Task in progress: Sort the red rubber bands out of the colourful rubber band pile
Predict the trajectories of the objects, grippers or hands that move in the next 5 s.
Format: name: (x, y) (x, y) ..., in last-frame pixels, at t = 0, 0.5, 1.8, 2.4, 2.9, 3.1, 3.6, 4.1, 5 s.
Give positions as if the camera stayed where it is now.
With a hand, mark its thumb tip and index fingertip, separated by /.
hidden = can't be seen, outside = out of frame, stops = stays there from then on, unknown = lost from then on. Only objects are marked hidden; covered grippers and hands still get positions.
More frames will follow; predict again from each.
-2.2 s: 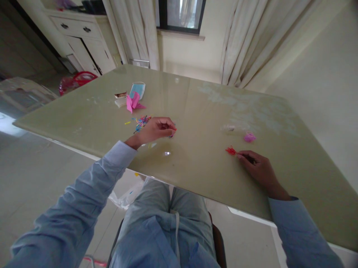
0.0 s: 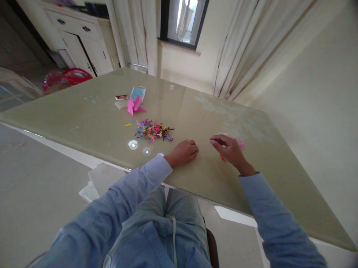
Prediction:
red rubber band: hidden hidden hidden (171, 128) (176, 128) (188, 132) (229, 148) (229, 157) hidden
left hand: (196, 153)/(197, 153) (195, 152)/(198, 151) (195, 153)/(198, 153) (195, 152)/(198, 152) (195, 152)/(198, 153) (195, 152)/(198, 153) (194, 152)/(197, 153) (193, 152)/(195, 153) (161, 123)/(160, 122)
right hand: (212, 141)/(209, 140) (168, 130)/(165, 128) (170, 124)/(171, 126) (171, 126)/(172, 129) (177, 128)/(177, 130) (189, 133)/(188, 132) (232, 150)/(230, 150) (232, 157)/(230, 154) (241, 154)/(239, 157)

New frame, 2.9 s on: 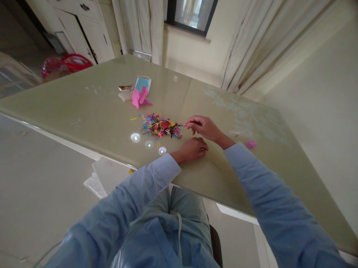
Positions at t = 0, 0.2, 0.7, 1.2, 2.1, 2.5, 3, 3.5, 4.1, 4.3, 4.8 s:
red rubber band: (186, 125) (199, 129) (242, 149) (241, 157) hidden hidden hidden hidden hidden hidden hidden
red rubber band: hidden hidden hidden hidden hidden hidden hidden (168, 122) (168, 120) (170, 120) (219, 145)
left hand: (204, 151)/(207, 151) (204, 151)/(206, 152) (203, 151)/(205, 152) (202, 151)/(204, 152) (169, 119)/(168, 117) (171, 122)/(168, 124) (170, 123)/(167, 123) (170, 123)/(167, 123) (169, 119)/(166, 119) (172, 118)/(169, 120) (222, 142)/(217, 144)
right hand: (188, 125)/(186, 126) (201, 131)/(198, 129) (246, 151)/(242, 150) (244, 158)/(241, 154) (254, 156)/(250, 158) stops

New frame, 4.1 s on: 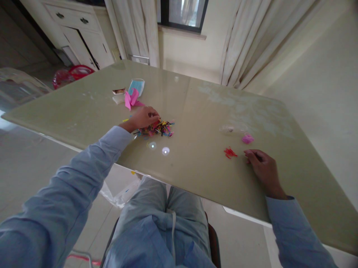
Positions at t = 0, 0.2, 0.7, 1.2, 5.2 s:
red rubber band: (159, 119) (160, 118) (205, 141) (233, 154) hidden
left hand: (159, 117)/(157, 118) (161, 117)/(160, 119) (208, 137)/(205, 139) (231, 153)/(232, 155) (207, 146)/(211, 145)
right hand: (246, 151)/(245, 154) (246, 151)/(245, 154) (247, 152)/(245, 155) (247, 151)/(245, 154) (172, 120)/(172, 121)

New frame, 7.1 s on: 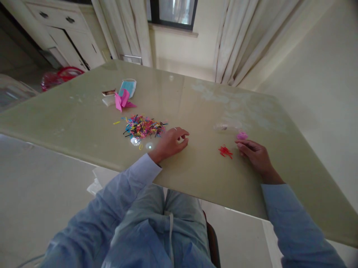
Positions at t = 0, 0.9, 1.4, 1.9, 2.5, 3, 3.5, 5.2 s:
red rubber band: hidden hidden (153, 126) (153, 127) (197, 138) (227, 150) hidden hidden
left hand: (185, 138)/(188, 135) (153, 132)/(152, 131) (154, 127)/(153, 129) (155, 127)/(152, 131) (197, 140)/(195, 140) (226, 149)/(225, 152) (198, 146)/(199, 147) unknown
right hand: (238, 145)/(236, 143) (235, 146)/(234, 144) (235, 146)/(235, 144) (235, 146)/(235, 144) (235, 146)/(233, 145) (237, 146)/(234, 145) (239, 144)/(238, 142) (152, 138)/(154, 139)

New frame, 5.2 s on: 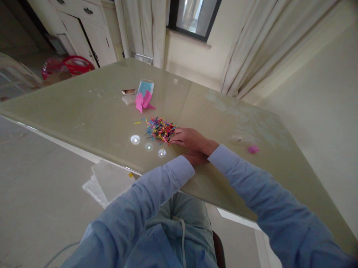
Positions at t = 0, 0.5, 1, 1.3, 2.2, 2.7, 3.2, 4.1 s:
red rubber band: hidden (181, 133) (196, 135) (228, 140) (240, 162) hidden hidden hidden
red rubber band: hidden hidden hidden (176, 147) (176, 147) (176, 147) (174, 145) (237, 161)
right hand: (172, 142)/(172, 143) (181, 134)/(181, 138) (199, 134)/(196, 136) (233, 141)/(227, 145) (244, 163)/(240, 162) (244, 164)/(241, 162) (245, 164)/(241, 162) (248, 163)/(244, 160)

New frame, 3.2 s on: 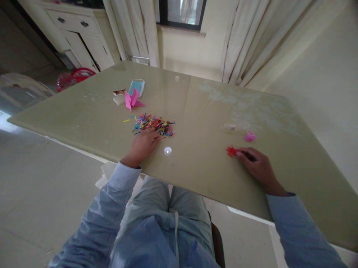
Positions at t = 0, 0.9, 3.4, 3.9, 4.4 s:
red rubber band: (161, 138) (228, 150) hidden hidden hidden
red rubber band: hidden hidden (155, 125) (152, 115) (184, 125)
left hand: (161, 137)/(161, 139) (226, 148)/(224, 150) unknown
right hand: (238, 153)/(235, 151) (241, 152)/(238, 149) (157, 127)/(159, 129) (152, 116)/(153, 117) (185, 127)/(185, 128)

